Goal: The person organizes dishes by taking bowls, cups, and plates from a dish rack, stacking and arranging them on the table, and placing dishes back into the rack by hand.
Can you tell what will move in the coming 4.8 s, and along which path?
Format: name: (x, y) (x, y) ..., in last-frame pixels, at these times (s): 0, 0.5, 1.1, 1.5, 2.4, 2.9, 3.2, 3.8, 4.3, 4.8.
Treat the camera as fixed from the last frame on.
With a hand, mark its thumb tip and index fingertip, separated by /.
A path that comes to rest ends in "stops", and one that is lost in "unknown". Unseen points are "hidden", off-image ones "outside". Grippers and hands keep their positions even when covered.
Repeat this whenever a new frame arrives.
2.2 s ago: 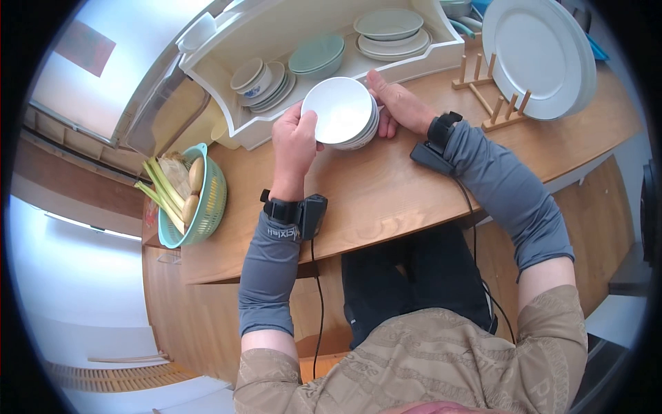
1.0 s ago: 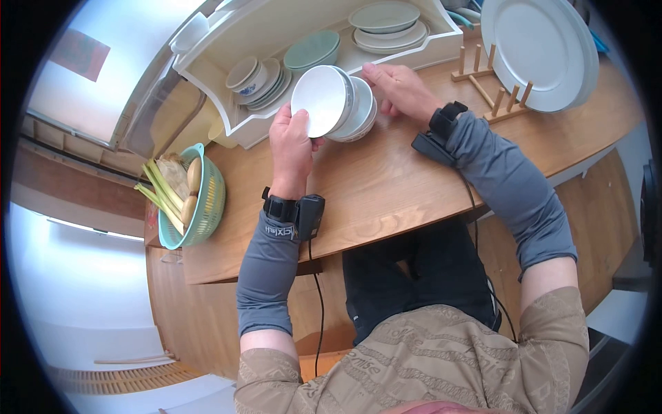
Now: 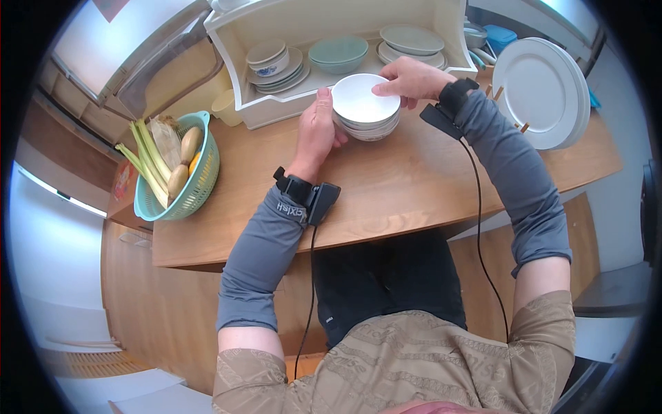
white ceramic bowl: (365, 98) (361, 92) (436, 101) (429, 114) (424, 133) stops
white bowl with blue rim: (367, 125) (367, 125) (367, 125) (384, 94) (367, 76) (401, 80) (404, 82) (431, 90) (426, 110) (418, 114)
white patterned bowl: (368, 131) (368, 131) (368, 131) (368, 131) (368, 131) (368, 131) (368, 131) (368, 131) (360, 109) (348, 104)
left hand: (323, 86)/(345, 104) (323, 89)/(348, 110) (346, 109)/(339, 85) (356, 130)/(351, 115) (333, 113)/(326, 108) (364, 118)/(353, 102) (374, 123)/(362, 104) (352, 133)/(340, 98) (350, 135)/(336, 122) (338, 120)/(325, 115)
right hand: (372, 87)/(381, 90) (367, 70)/(373, 66) (447, 82)/(449, 87) (437, 100)/(441, 107) (440, 74)/(437, 88) (415, 50)/(402, 61) (397, 73)/(399, 68) (436, 77)/(441, 91) (432, 96)/(429, 101) (424, 98)/(428, 104)

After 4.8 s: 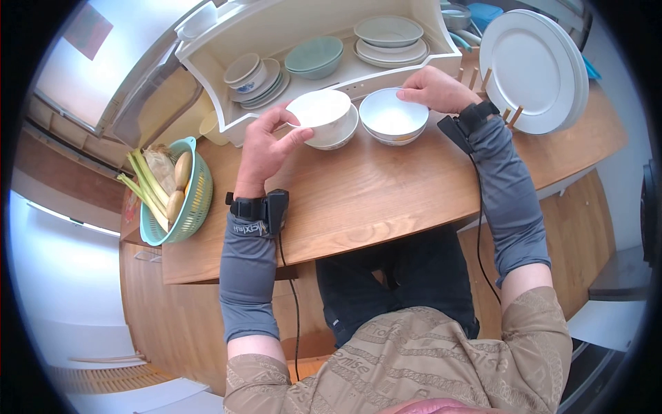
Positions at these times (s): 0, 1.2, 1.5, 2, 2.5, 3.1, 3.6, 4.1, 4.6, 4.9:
white ceramic bowl: (394, 140) (394, 140) (394, 140) (394, 140) (394, 140) (394, 140) (394, 140) (404, 140) (357, 152) (353, 155)
white bowl with blue rim: (393, 113) (394, 133) (394, 133) (394, 133) (394, 133) (394, 133) (394, 133) (398, 135) (356, 148) (354, 150)
white patterned bowl: (320, 114) (397, 103) (396, 107) (399, 113) (399, 113) (399, 113) (399, 113) (397, 130) (352, 143) (349, 145)
white floral bowl: (336, 137) (336, 137) (336, 137) (334, 122) (317, 111) (396, 87) (414, 104) (397, 102) (339, 117) (332, 119)
left hand: (310, 133)/(298, 128) (390, 127)/(372, 116) (391, 134)/(373, 117) (316, 136)/(303, 122) (305, 137)/(300, 132) (370, 116)/(361, 104) (387, 128)/(375, 106) (395, 137)/(362, 89) (339, 157)/(327, 105) (335, 155)/(324, 100)
right hand: (401, 94)/(408, 99) (398, 61)/(388, 87) (397, 64)/(387, 90) (395, 68)/(388, 92) (395, 68)/(390, 94) (396, 65)/(390, 92) (391, 70)/(384, 88) (399, 65)/(394, 97) (373, 76)/(366, 116) (372, 80)/(365, 118)

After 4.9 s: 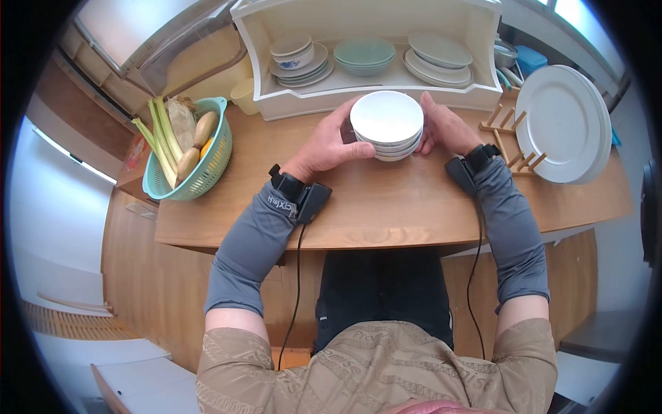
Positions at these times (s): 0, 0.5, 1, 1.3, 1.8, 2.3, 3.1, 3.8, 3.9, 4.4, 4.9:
white floral bowl: (387, 118) (387, 119) (389, 117) (388, 116) (389, 117) (387, 117) (383, 117) (385, 114) (388, 111) (419, 34) (402, 50)
right hand: (425, 93)/(404, 125) (426, 92)/(403, 123) (425, 91)/(405, 126) (424, 91)/(406, 127) (425, 92)/(405, 125) (425, 92)/(405, 124) (402, 104)/(409, 109) (404, 90)/(404, 87) (404, 88)/(404, 87) (439, 34)/(436, 37) (420, 43)/(415, 44)

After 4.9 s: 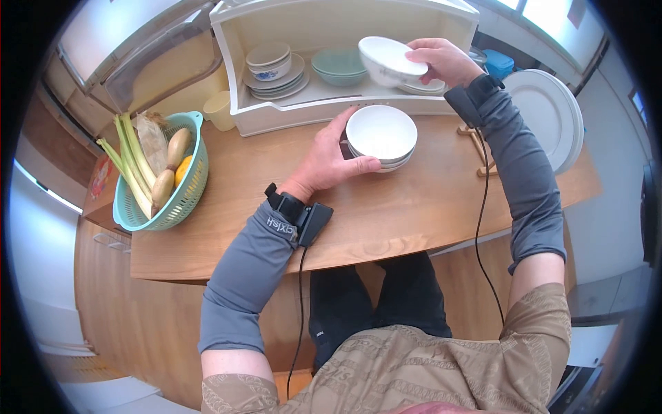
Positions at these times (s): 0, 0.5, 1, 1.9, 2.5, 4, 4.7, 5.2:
white patterned bowl: (382, 134) (382, 134) (382, 134) (382, 134) (382, 134) (384, 134) (384, 128) (351, 47)
white floral bowl: (392, 61) (380, 122) (381, 128) (382, 127) (358, 49) (338, 67) stops
right hand: (409, 54)/(401, 55) (394, 99)/(389, 101) (392, 110)/(397, 113) (390, 105)/(390, 102) (375, 45)/(374, 47) (387, 121)/(399, 118) (391, 104)/(392, 100) (370, 42)/(370, 46)

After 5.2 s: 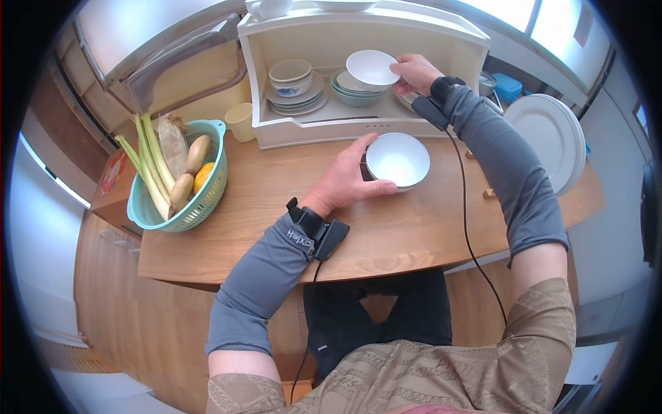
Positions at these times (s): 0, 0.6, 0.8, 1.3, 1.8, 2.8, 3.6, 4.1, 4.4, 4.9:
white ceramic bowl: (403, 188) (403, 188) (403, 188) (403, 188) (403, 188) (403, 188) (397, 166) (402, 157) (377, 94) (370, 62)
white bowl with blue rim: (397, 160) (397, 160) (397, 160) (407, 164) (405, 160) (359, 69) (357, 75) stops
white patterned bowl: (372, 70) (358, 78) (360, 83) stops
left hand: (395, 190)/(376, 135) (395, 190)/(375, 135) (396, 191)/(376, 135) (396, 195)/(377, 134) (398, 196)/(375, 127) (395, 194)/(371, 128) (390, 198)/(384, 153) (390, 181)/(382, 168) (369, 110)/(355, 112) (379, 64)/(353, 66)
right hand: (389, 66)/(388, 69) (371, 71)/(375, 77) (371, 68)/(381, 77) (409, 150)/(421, 154) (416, 142)/(420, 149) (378, 66)/(380, 77) (413, 124)/(410, 133) (418, 145)/(414, 154) stops

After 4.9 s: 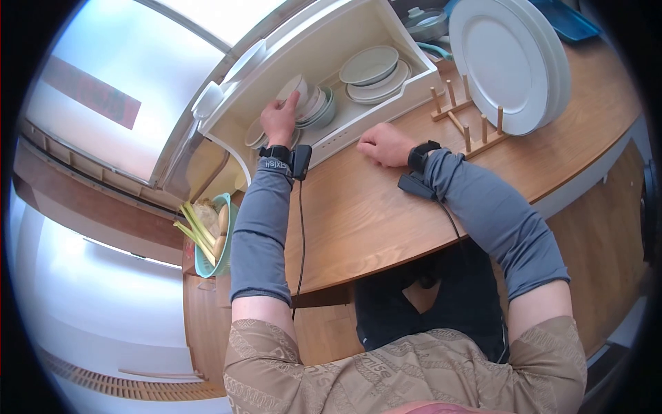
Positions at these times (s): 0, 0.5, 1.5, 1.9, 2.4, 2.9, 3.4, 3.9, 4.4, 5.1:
left hand: (297, 94)/(286, 105) (306, 104)/(287, 106) (314, 108)/(289, 104) (319, 103)/(282, 102) (318, 102)/(284, 100) (296, 119)/(299, 118) (298, 113)/(304, 114) (299, 116)/(305, 115) (301, 120)/(305, 112) (301, 111)/(306, 110)

